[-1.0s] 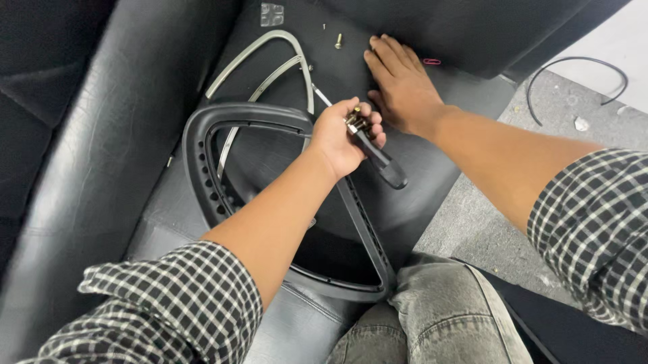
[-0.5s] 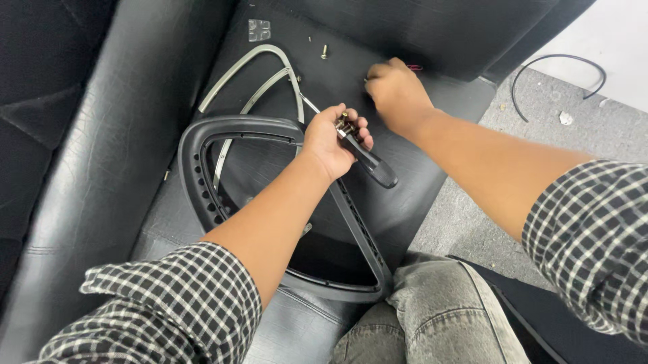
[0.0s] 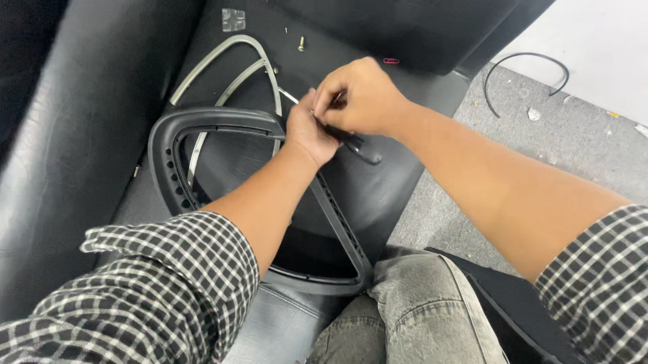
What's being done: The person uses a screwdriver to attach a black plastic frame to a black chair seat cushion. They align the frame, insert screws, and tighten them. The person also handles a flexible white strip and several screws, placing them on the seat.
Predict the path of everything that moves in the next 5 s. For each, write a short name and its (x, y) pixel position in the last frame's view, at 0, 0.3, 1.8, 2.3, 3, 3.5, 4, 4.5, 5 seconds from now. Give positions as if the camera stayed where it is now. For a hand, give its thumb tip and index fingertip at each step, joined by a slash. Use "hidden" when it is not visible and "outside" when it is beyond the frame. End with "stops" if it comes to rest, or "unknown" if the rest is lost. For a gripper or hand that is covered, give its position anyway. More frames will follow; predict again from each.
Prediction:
black-handled screwdriver: (346, 141) (329, 123) (312, 108) (359, 152) (564, 326) hidden hidden hidden hidden
bunch of brass screws: (321, 113) (312, 109) (295, 93) (348, 129) (520, 257) outside hidden hidden hidden
brass screw: (302, 43) (302, 43) hidden (350, 117) hidden hidden hidden hidden hidden
brass screw: (313, 113) (291, 183) stops
left hand: (314, 94)/(334, 97) (305, 78)/(308, 93) (276, 52)/(291, 79) (337, 83)/(358, 101) (429, 152)/(590, 230) unknown
right hand: (331, 115)/(324, 112) (307, 74)/(309, 69) (288, 52)/(292, 54) (368, 130)/(359, 117) outside unknown

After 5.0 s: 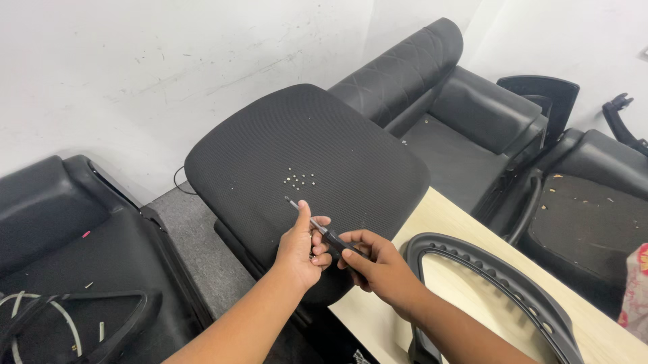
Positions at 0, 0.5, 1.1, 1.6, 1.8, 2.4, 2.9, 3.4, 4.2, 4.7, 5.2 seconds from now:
black-handled screwdriver: (333, 241) (306, 238) (285, 199) (273, 173) (249, 163) (238, 162) (232, 169) (230, 173) (221, 190) (243, 227) (274, 230)
black chair seat cushion: (306, 182) (306, 182) (314, 194) (318, 195) (319, 196) (321, 203) (323, 202) (324, 204) (319, 205) (329, 181) (332, 153)
left hand: (301, 200)/(325, 220) (265, 198)/(285, 223) (271, 144)/(271, 176) (265, 133)/(264, 158) (243, 116)/(245, 139) (235, 131)/(235, 137) (239, 131)/(237, 142) (235, 137)/(234, 146) (219, 158)/(222, 163) (253, 177)/(245, 181) (292, 173)/(275, 152)
right hand: (345, 250)/(336, 245) (373, 238)/(379, 248) (375, 212)/(384, 235) (388, 203)/(396, 231) (380, 202)/(397, 235) (378, 207)/(399, 240) (405, 199)/(409, 237) (398, 196)/(397, 224) (387, 222)/(385, 238) (394, 200)/(399, 198) (398, 176)/(400, 173)

